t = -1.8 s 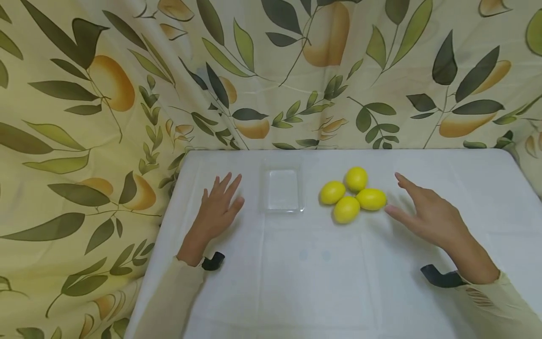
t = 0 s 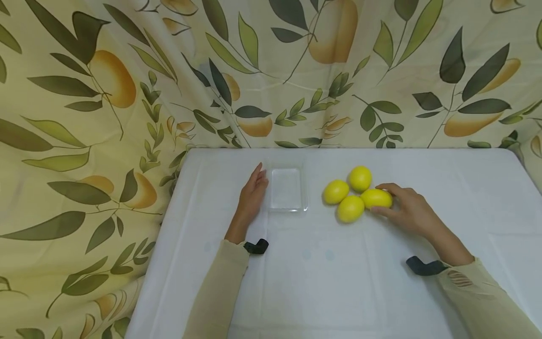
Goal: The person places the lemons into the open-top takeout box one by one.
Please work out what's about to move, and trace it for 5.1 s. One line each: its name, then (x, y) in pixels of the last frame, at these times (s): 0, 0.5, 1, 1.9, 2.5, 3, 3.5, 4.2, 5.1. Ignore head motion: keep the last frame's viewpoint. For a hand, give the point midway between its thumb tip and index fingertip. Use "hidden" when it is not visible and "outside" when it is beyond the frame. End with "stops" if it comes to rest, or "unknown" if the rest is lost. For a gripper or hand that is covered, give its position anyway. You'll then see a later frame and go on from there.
yellow lemon: (377, 200) (381, 191) (358, 176) (321, 170) (301, 166) (286, 164) (282, 167) (279, 171) (284, 177)
right hand: (383, 198) (387, 189) (366, 173) (325, 165) (305, 162) (289, 161) (285, 164) (287, 166) (302, 161)

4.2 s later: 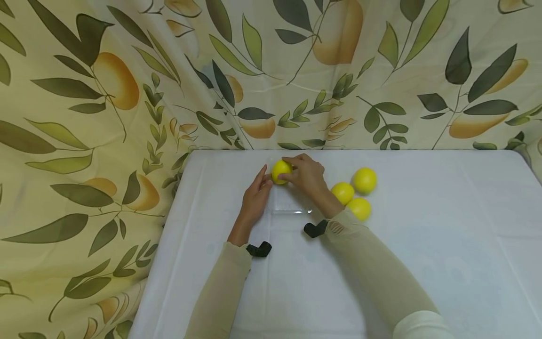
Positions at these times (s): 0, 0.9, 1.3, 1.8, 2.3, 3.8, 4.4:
right hand: (290, 168) (305, 163) (343, 151) (373, 161) (374, 170) (371, 178) (373, 178)

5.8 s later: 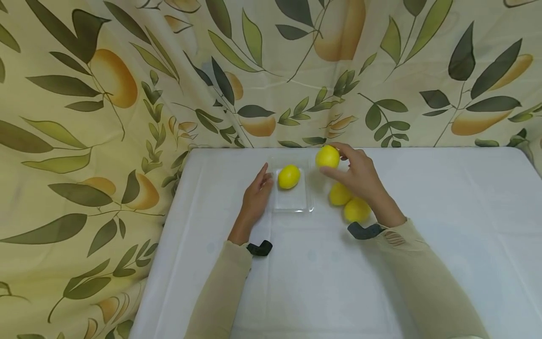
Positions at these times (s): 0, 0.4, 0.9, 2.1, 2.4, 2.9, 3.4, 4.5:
yellow lemon: (328, 158) (311, 161) (301, 169) stops
right hand: (334, 157) (317, 161) (307, 169) (307, 167) (308, 169) (307, 171) (311, 169) (360, 179)

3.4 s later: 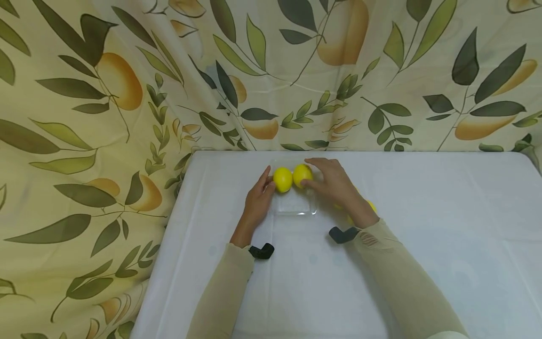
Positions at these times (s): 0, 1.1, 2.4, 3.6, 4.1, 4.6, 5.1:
yellow lemon: (371, 208) (371, 208) (359, 215) (358, 218) (347, 200) (322, 193) (300, 197)
right hand: (313, 172) (363, 182) (371, 215) (367, 218) (354, 203) (327, 192) (305, 197)

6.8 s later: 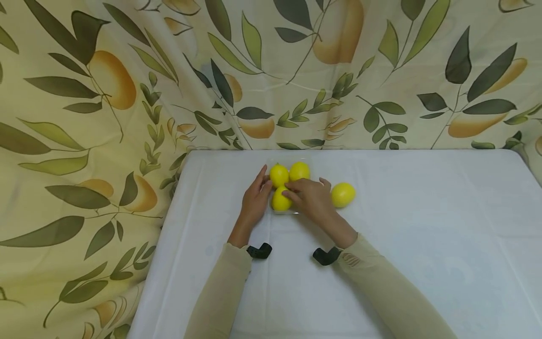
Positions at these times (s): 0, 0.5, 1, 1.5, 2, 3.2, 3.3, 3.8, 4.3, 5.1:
yellow lemon: (343, 195) (343, 195) (343, 195) (343, 195) (340, 195) (336, 188) (331, 187) (309, 186) (304, 190) (300, 192)
right hand: (294, 189) (299, 189) (310, 186) (342, 182) (347, 194) (341, 189) (336, 187) (315, 187) (310, 192) (309, 188)

